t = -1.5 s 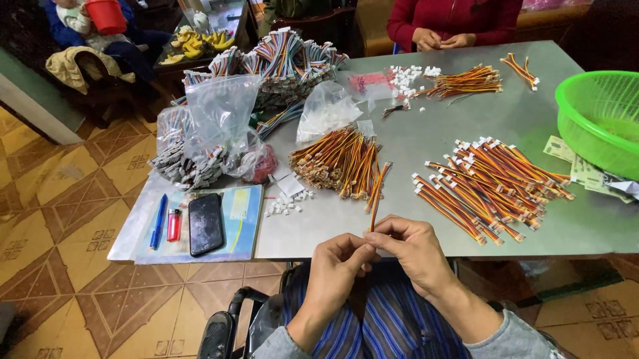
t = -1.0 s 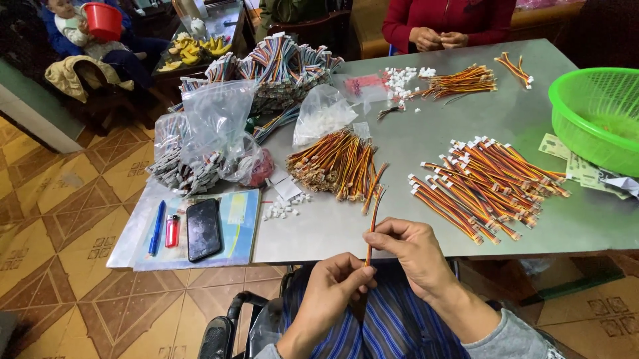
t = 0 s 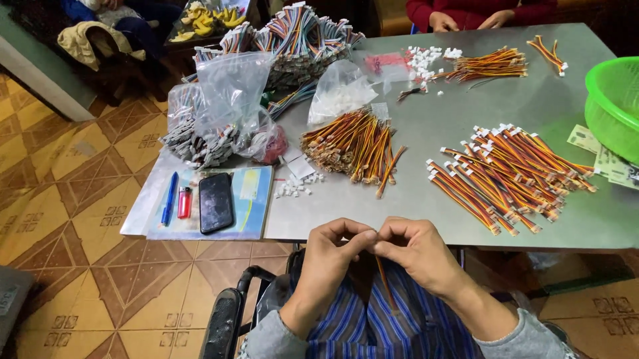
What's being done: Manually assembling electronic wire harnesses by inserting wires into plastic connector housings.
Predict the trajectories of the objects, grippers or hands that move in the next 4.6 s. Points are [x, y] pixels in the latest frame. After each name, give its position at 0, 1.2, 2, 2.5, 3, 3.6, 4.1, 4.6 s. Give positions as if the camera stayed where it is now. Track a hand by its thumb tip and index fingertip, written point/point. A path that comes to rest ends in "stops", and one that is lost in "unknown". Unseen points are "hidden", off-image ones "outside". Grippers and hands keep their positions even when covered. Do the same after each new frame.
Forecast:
red, yellow and black wire harness: [383, 276] [406, 247] [383, 230] [382, 230] [383, 231] [383, 226] [381, 224] [378, 223]
left hand: [376, 232]/[374, 236] [310, 192]/[307, 190] [363, 216]/[368, 214] [364, 215]/[370, 214] [366, 218]/[369, 216] [365, 220]/[370, 213] [364, 218]/[370, 212] [370, 212]/[373, 220]
right hand: [370, 245]/[378, 254] [381, 222]/[381, 225] [373, 226]/[372, 224] [375, 228]/[372, 225] [378, 227]/[375, 231] [380, 222]/[372, 224] [375, 222]/[367, 224] [373, 221]/[372, 226]

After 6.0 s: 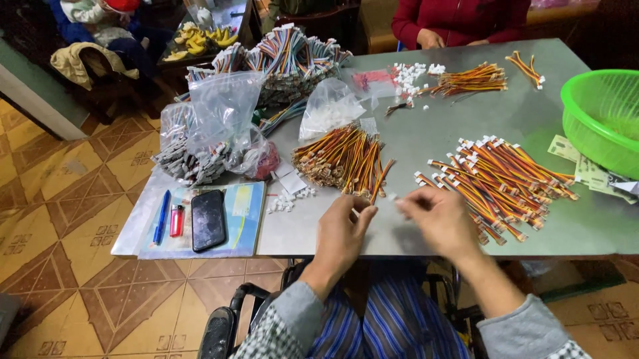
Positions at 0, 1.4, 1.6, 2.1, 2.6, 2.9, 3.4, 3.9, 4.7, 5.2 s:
red, yellow and black wire harness: [381, 181] [383, 238] [379, 241] [376, 280] [382, 264] [396, 249] [398, 249] [373, 233] stops
left hand: [377, 207]/[368, 208] [382, 273]/[378, 279] [379, 279]/[373, 283] [365, 236]/[362, 236] [354, 225]/[346, 240] [327, 210]/[319, 199] [315, 197]/[313, 194] [354, 219]/[360, 216] [354, 219]/[361, 218] [354, 229]/[360, 220]
right hand: [402, 204]/[399, 206] [380, 219]/[381, 218] [375, 224]/[376, 224] [359, 248]/[368, 258] [356, 236]/[354, 239] [368, 226]/[369, 226] [367, 227]/[368, 227] [367, 231]/[364, 232] [367, 231]/[367, 232] [370, 233]/[369, 239]

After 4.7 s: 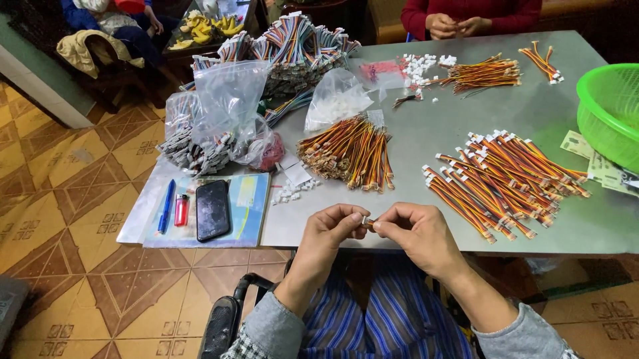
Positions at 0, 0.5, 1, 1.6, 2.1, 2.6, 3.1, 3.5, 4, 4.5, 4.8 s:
red, yellow and black wire harness: [379, 229] [380, 230] [379, 225] [378, 229] [375, 225] [374, 231] [374, 232] [375, 230] [435, 195] [433, 197] [437, 193]
small white connector housing: [364, 219] [367, 225] [363, 221] [369, 223] [367, 220] [365, 226] [364, 227] [366, 225] [414, 186] stops
left hand: [360, 214]/[367, 214] [361, 224]/[366, 216] [360, 222]/[366, 214] [364, 223]/[371, 217] [365, 215]/[371, 219] [362, 217]/[369, 227] [359, 217]/[364, 228] [362, 214]/[368, 224] [378, 194]/[365, 184] [360, 180]/[355, 180] [354, 195]/[350, 192]
right hand: [374, 226]/[373, 227] [376, 229]/[376, 235] [378, 223]/[370, 228] [378, 226]/[369, 230] [374, 224]/[367, 229] [371, 229]/[367, 231] [369, 229]/[365, 235] [370, 229]/[367, 234] [420, 192]/[418, 196] [415, 199]/[413, 197] [419, 195]/[417, 193]

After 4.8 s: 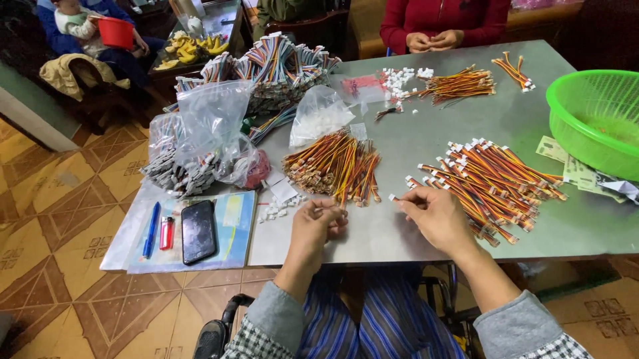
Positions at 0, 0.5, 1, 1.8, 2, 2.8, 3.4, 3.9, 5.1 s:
red, yellow and black wire harness: [417, 203] [432, 210] stops
red, yellow and black wire harness: [345, 186] [356, 203] [360, 204] [362, 271] [361, 287] [375, 293] [371, 251] [382, 257] [364, 240]
left hand: [338, 209]/[334, 206] [351, 233]/[340, 225] [353, 248]/[343, 231] [344, 258]/[342, 246] [348, 248]/[348, 249] [353, 243]/[349, 251] [340, 238]/[329, 224] [290, 212]/[281, 214] [350, 240]/[350, 235]
right hand: [401, 206]/[399, 204] [351, 229]/[351, 233] [349, 240]/[352, 240] [351, 247]/[359, 252] [347, 260]/[357, 268] [354, 260]/[371, 268] [352, 241]/[351, 242] stops

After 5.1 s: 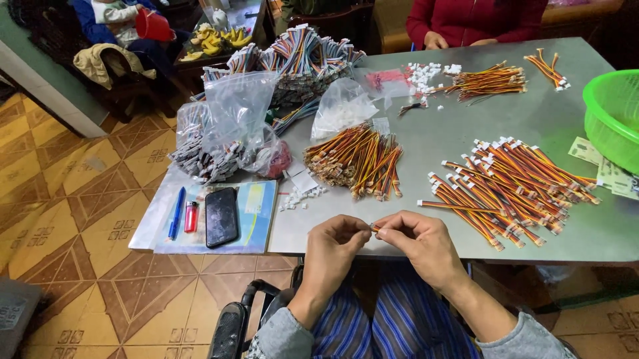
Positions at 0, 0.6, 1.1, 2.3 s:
left hand: [371, 232]/[372, 227] [357, 222]/[364, 215] [359, 222]/[368, 219] [362, 225]/[371, 223]

